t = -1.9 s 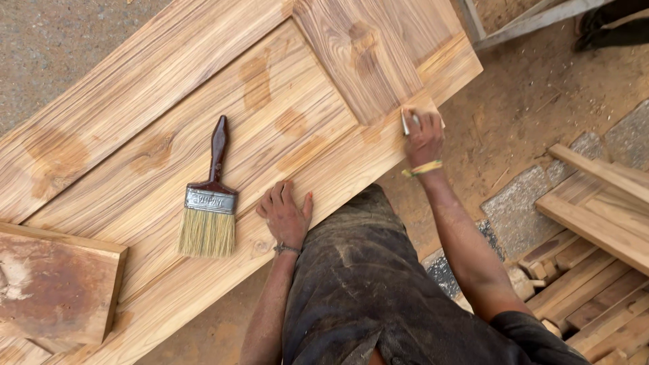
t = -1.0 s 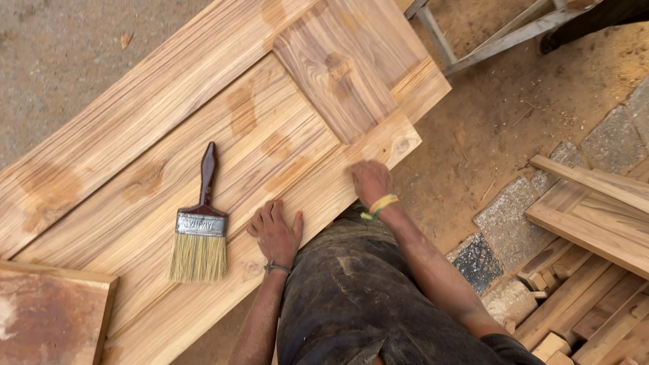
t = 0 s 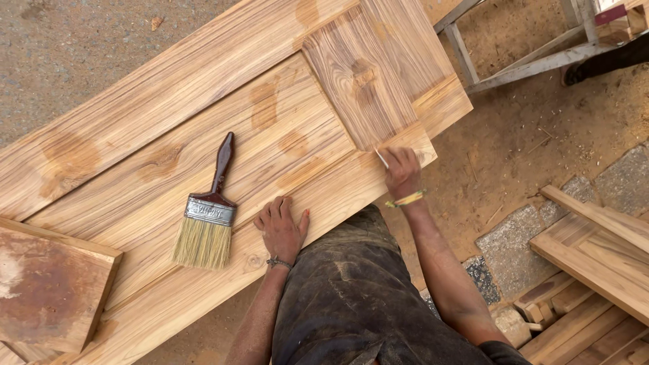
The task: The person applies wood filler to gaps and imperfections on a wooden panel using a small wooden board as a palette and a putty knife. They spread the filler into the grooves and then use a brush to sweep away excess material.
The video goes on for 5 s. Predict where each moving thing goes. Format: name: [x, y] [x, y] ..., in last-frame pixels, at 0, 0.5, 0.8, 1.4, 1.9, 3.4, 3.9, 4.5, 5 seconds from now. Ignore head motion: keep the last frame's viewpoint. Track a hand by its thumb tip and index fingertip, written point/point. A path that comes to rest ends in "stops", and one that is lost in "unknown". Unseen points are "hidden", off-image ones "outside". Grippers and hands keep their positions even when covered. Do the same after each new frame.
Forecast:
small putty knife blade: [382, 158] [412, 155] [372, 149] [414, 150] [389, 168] [466, 114] [435, 163] [441, 160] [424, 155]
left hand: [307, 211]/[289, 199] [306, 211]/[288, 199] [303, 206]/[285, 196] [303, 205]/[285, 194] [304, 205]/[286, 195] [330, 178]/[311, 166] [347, 187]/[330, 176] [337, 198]/[321, 185] [306, 201]/[290, 196]
right hand: [387, 162]/[381, 149] [412, 156]/[408, 149] [377, 151]/[372, 146] [413, 157]/[405, 148] [398, 175]/[392, 161] [468, 120]/[466, 111] [440, 168]/[436, 162] [449, 158]/[441, 150] [434, 148]/[423, 146]

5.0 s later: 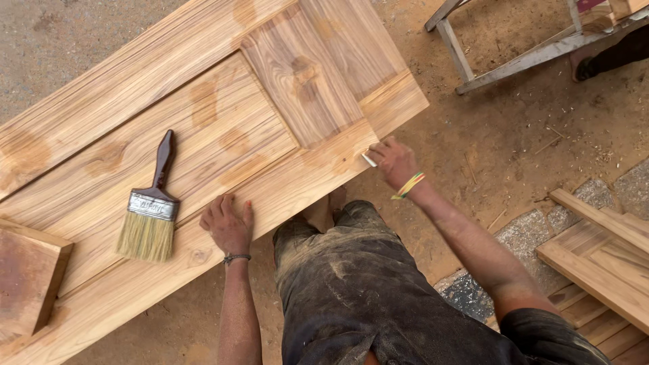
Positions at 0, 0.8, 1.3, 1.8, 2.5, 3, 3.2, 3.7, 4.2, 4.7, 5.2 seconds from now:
small putty knife blade: [369, 159] [331, 171] [111, 265] [146, 263] [89, 237] outside outside outside outside [63, 258] [136, 258]
left hand: [249, 198]/[232, 192] [249, 229]/[230, 223] [195, 283]/[192, 279] [164, 283]/[164, 281] [103, 295]/[91, 276] [30, 298]/[20, 284] [20, 318]/outside [37, 319]/outside [23, 319]/outside [18, 326]/outside [17, 328]/outside
right hand: [379, 153]/[368, 151] [329, 178]/[330, 171] [120, 265]/[99, 265] [158, 264]/[138, 260] [78, 233]/[86, 225] outside outside outside outside [57, 259]/[67, 250] [141, 267]/[134, 258]

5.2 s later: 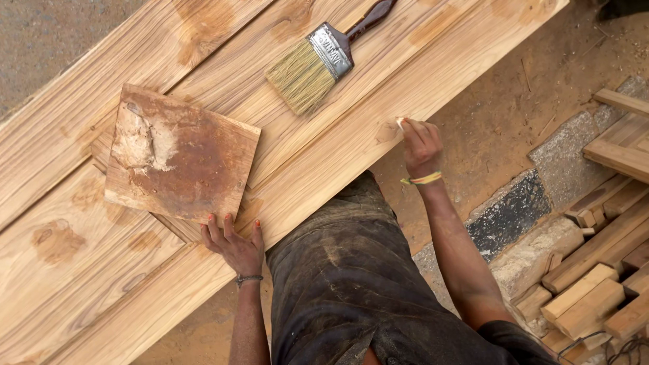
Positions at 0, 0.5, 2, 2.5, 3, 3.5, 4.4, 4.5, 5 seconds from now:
wooden palette board with filler: [182, 155] [182, 155] [182, 155] [182, 155] [182, 155] [182, 155] [208, 192] [200, 201] [206, 210]
small putty knife blade: [403, 124] [410, 122] [377, 131] [374, 119] [384, 119] [414, 109] [394, 154] [372, 174] [413, 154]
left hand: [257, 221]/[227, 216] [257, 222]/[231, 218] [248, 227]/[223, 221] [247, 228]/[223, 221] [246, 228]/[222, 223] [247, 228]/[221, 223] [239, 229]/[213, 224] [238, 228]/[212, 222] [220, 241]/[185, 235]
right hand: [406, 135]/[403, 124] [411, 125]/[406, 117] [385, 137]/[377, 128] [384, 127]/[375, 119] [391, 131]/[382, 119] [418, 118]/[412, 111] [400, 159]/[396, 153] [377, 180]/[373, 172] [411, 151]/[407, 147]

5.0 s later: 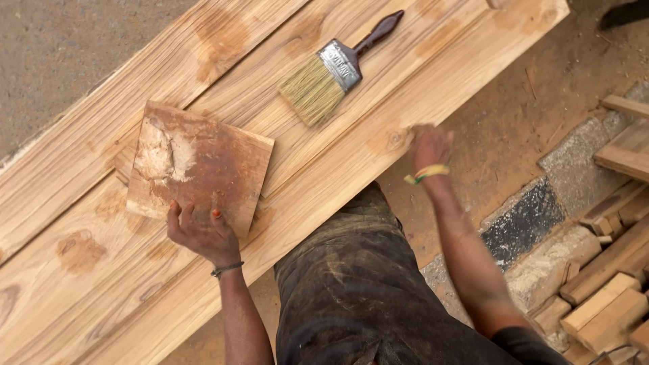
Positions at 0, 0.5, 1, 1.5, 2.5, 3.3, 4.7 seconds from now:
paintbrush with dark brown handle: [341, 65] [341, 65] [341, 65] [341, 65] [257, 192] [216, 120] [301, 192]
wooden palette board with filler: [200, 168] [195, 163] [188, 155] [188, 155] [188, 155] [133, 125] [242, 218]
small putty knife blade: [417, 132] [416, 108] [353, 166] [430, 106] [304, 4] [234, 42] [290, 137]
left hand: [216, 207]/[182, 201] [202, 207]/[173, 202] [190, 215]/[164, 214] [352, 82]/[317, 53] [206, 206]/[214, 206] [222, 122]/[197, 160] [309, 199]/[306, 199]
right hand: [415, 128]/[410, 125] [415, 111]/[409, 109] [357, 168]/[352, 164] [431, 109]/[430, 103] [305, 1]/outside [236, 33]/[232, 32] [287, 132]/[290, 133]

